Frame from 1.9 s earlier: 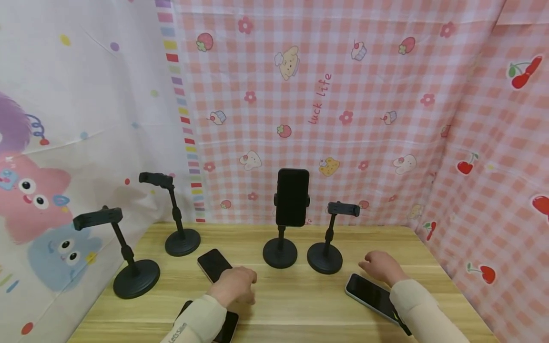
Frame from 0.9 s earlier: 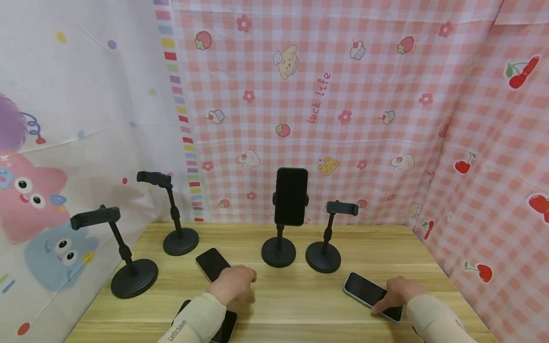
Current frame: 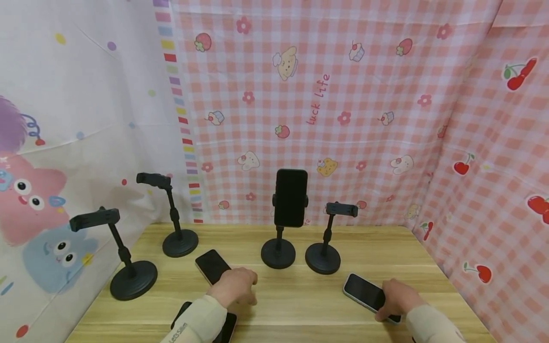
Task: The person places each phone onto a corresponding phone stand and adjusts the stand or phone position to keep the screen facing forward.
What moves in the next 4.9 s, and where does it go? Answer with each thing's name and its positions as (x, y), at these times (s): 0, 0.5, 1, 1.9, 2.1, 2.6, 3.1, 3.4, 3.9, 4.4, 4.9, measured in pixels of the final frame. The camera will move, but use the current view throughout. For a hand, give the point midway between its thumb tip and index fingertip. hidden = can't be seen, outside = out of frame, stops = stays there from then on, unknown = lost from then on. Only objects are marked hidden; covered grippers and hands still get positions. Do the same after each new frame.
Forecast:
phone with light blue case: (372, 298) (372, 298) (372, 298) (367, 277) (372, 276) (381, 280) (371, 274) (369, 273) (366, 265) (376, 260) (386, 247)
left hand: (255, 287) (259, 288) (260, 289) (266, 287) (269, 286) (276, 282) (276, 281) (276, 281) (278, 279) (275, 279) (276, 273)
right hand: (374, 302) (374, 302) (374, 302) (380, 304) (380, 304) (382, 307) (371, 308) (365, 307) (358, 304) (357, 299) (357, 288)

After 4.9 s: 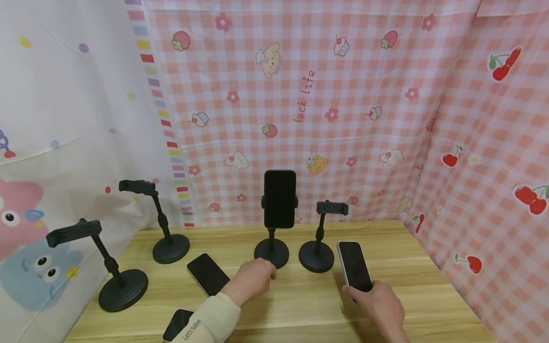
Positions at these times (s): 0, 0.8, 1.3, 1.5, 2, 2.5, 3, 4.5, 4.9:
phone with light blue case: (356, 271) (359, 254) (362, 246) (364, 241) (364, 234) (358, 227) (349, 220) (333, 206) (334, 206)
left hand: (269, 275) (278, 272) (281, 268) (283, 267) (295, 257) (304, 249) (313, 233) (316, 207) (320, 207)
right hand: (350, 286) (351, 269) (354, 258) (355, 254) (354, 247) (348, 241) (341, 233) (324, 223) (325, 222)

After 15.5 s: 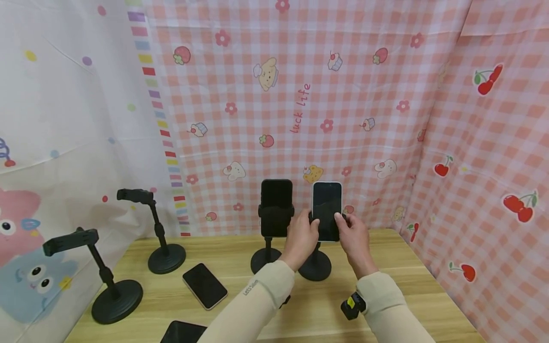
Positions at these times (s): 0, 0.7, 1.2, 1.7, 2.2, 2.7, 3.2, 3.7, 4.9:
left hand: (312, 212) (313, 214) (313, 219) (312, 224) (314, 234) (313, 239) (310, 247) (299, 265) (242, 295)
right hand: (333, 215) (334, 214) (334, 218) (333, 223) (334, 229) (333, 239) (326, 252) (321, 264) (314, 301)

